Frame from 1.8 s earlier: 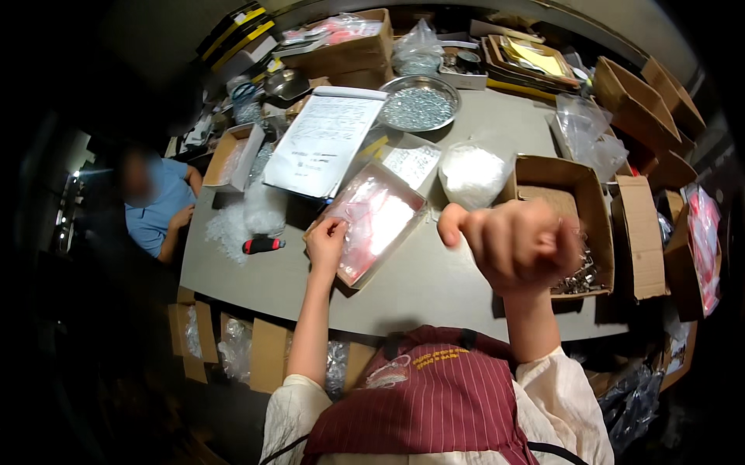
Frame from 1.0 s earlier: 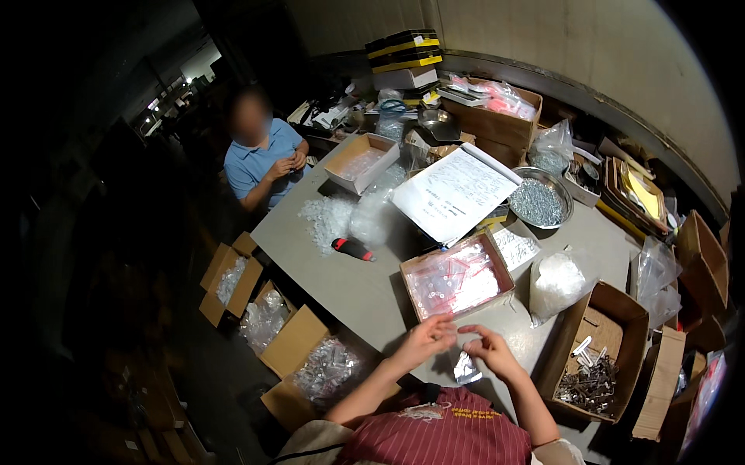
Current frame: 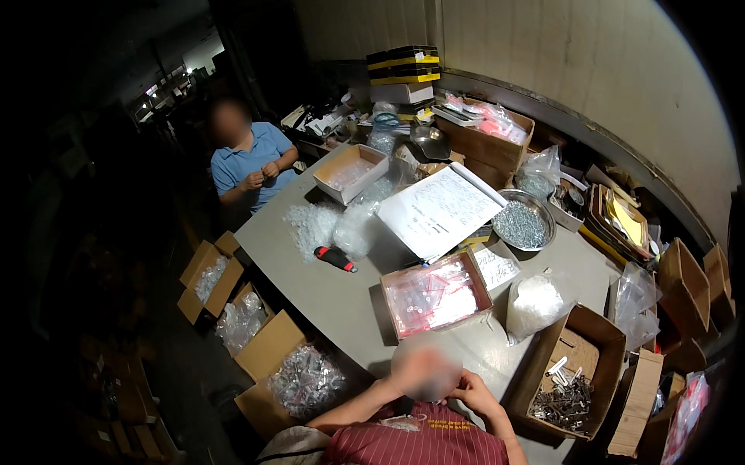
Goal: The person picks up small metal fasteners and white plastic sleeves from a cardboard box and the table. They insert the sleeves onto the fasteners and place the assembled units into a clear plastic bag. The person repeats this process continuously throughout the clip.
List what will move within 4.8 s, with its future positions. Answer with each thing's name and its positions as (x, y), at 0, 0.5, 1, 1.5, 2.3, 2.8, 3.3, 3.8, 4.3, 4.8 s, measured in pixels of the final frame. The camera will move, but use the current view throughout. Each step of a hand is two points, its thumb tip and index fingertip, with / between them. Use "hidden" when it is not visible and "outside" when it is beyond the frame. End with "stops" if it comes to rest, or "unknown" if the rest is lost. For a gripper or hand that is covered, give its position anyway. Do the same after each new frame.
small metal fasteners: hidden hidden hidden (569, 339) (557, 339) (563, 337) (551, 339) (561, 342) hidden hidden
left hand: (445, 361)/(442, 361) (456, 372)/(447, 363) (447, 377)/(455, 364) (444, 378)/(443, 369) (444, 379)/(443, 373) (438, 377)/(437, 370) (443, 378)/(442, 371) (446, 381)/(444, 376) (438, 374)/(437, 369) (466, 380)/(464, 373)
right hand: (441, 390)/(439, 375) (460, 379)/(459, 358) (458, 399)/(450, 380) (536, 384)/(550, 374) (561, 345)/(564, 346) (567, 339)/(572, 332) (554, 346)/(559, 340) (575, 336)/(575, 342) (552, 328)/(562, 331) (540, 348)/(543, 346)

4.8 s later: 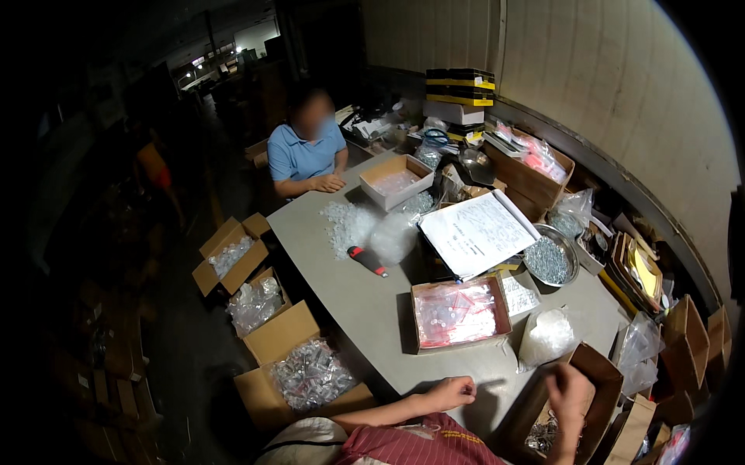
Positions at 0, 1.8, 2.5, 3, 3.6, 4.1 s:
small clear zip bag: hidden (465, 384) (467, 386) (464, 384) (462, 394) (361, 356)
small metal fasteners: hidden (463, 382) (466, 384) hidden hidden (364, 359)
left hand: (472, 399)/(471, 392) (463, 389)/(466, 382) (471, 392)/(476, 384) (463, 379)/(461, 375) (456, 384)/(455, 380) (356, 343)/(357, 335)
right hand: (548, 378)/(551, 376) (483, 392)/(491, 384) (478, 396)/(480, 385) (473, 388)/(481, 378) (464, 394)/(469, 389) (510, 396)/(514, 393)

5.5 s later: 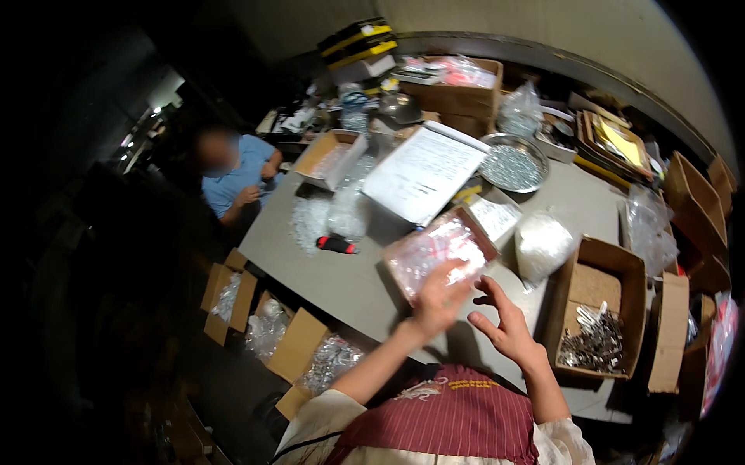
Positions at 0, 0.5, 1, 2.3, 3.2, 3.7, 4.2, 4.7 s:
small clear zip bag: (458, 274) (469, 347) (448, 333) (446, 340) (451, 336) (464, 328) (475, 334) (473, 331)
handful of white plastic sleeves: hidden hidden hidden (562, 217) (503, 280) (488, 281) (494, 288) (494, 288)
left hand: (464, 289)/(469, 271) (470, 330)/(475, 320) (454, 331)/(449, 331) (449, 334)/(450, 328) (461, 337)/(446, 337) (470, 335)/(460, 323) (467, 337)/(472, 311) (469, 331)/(469, 322)
right hand: (472, 316)/(484, 278) (476, 340)/(476, 339) (569, 219)/(564, 210) (559, 213)/(557, 214) (508, 287)/(513, 282) (496, 312)/(486, 293) (488, 357)/(470, 340) (483, 346)/(473, 332)

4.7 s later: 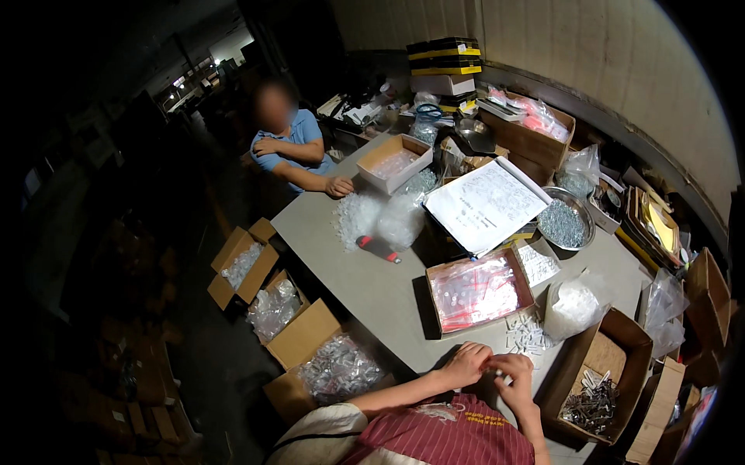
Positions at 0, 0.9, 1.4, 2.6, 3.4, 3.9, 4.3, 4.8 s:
small clear zip bag: (489, 367) (482, 360) (485, 363) (516, 372) (481, 363) (478, 365) (525, 364) (513, 364)
small metal fasteners: hidden hidden hidden hidden (584, 367) (608, 363) (568, 371) (549, 357)
left hand: (484, 366)/(487, 358) (484, 364)/(483, 358) (484, 366)/(484, 362) (520, 378)/(522, 367) (491, 371)/(490, 366) (488, 374)/(486, 369) (537, 374)/(536, 368) (525, 367)/(522, 360)
right hand: (495, 384)/(489, 369) (516, 355)/(534, 339) (526, 355)/(529, 350) (523, 374)/(526, 364) (581, 377)/(589, 369) (607, 359)/(610, 357) (584, 359)/(586, 356) (559, 349)/(558, 349)

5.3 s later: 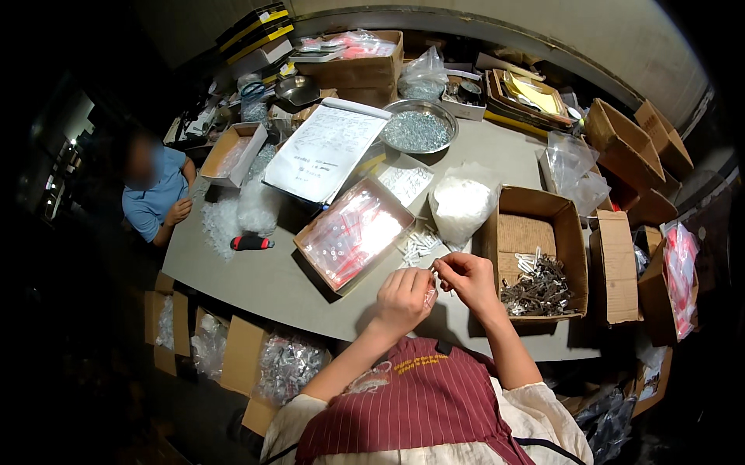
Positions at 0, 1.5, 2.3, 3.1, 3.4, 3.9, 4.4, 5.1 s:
small clear zip bag: (428, 296) (424, 267) (414, 279) (335, 317) (300, 330) hidden hidden hidden
small metal fasteners: (434, 272) (424, 274) hidden (338, 320) hidden hidden hidden hidden
left hand: (428, 282)/(426, 279) (423, 282)/(429, 270) (407, 270)/(404, 266) (321, 301)/(328, 301) (287, 321)/(287, 320) (298, 371)/(296, 373) (289, 319)/(289, 314) (333, 279)/(325, 265)
right hand: (437, 265)/(440, 269) (442, 261)/(444, 256) (414, 273)/(420, 268) (348, 324)/(355, 321) (352, 271)/(357, 269) (377, 242)/(374, 228) (378, 237)/(383, 231) (385, 223)/(383, 219)

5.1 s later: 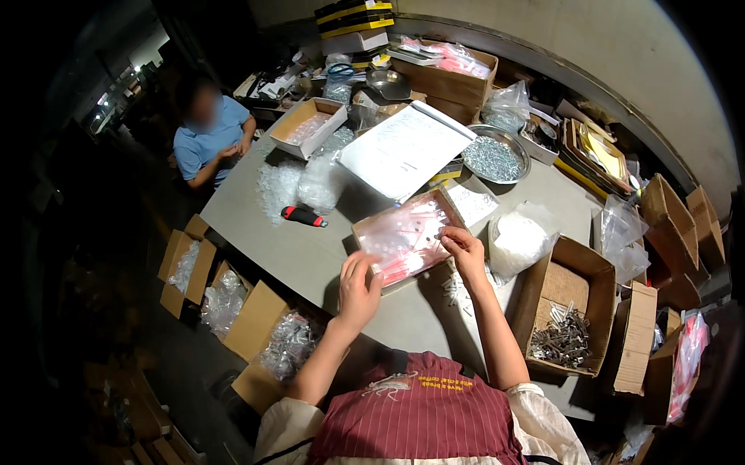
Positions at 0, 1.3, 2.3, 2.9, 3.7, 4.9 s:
small clear zip bag: (402, 241) (418, 228) (392, 234) (430, 314) (442, 322) (446, 322)
left hand: (380, 275)/(377, 259) (397, 221)/(400, 215) (390, 245)/(387, 231) (425, 301)/(426, 298) (448, 328)/(434, 320) (454, 326)/(453, 321)
right hand: (443, 237)/(441, 233) (446, 237)/(452, 215) (418, 228)/(420, 224) (448, 306)/(447, 303) (479, 312)/(488, 311) (548, 299)/(549, 293)

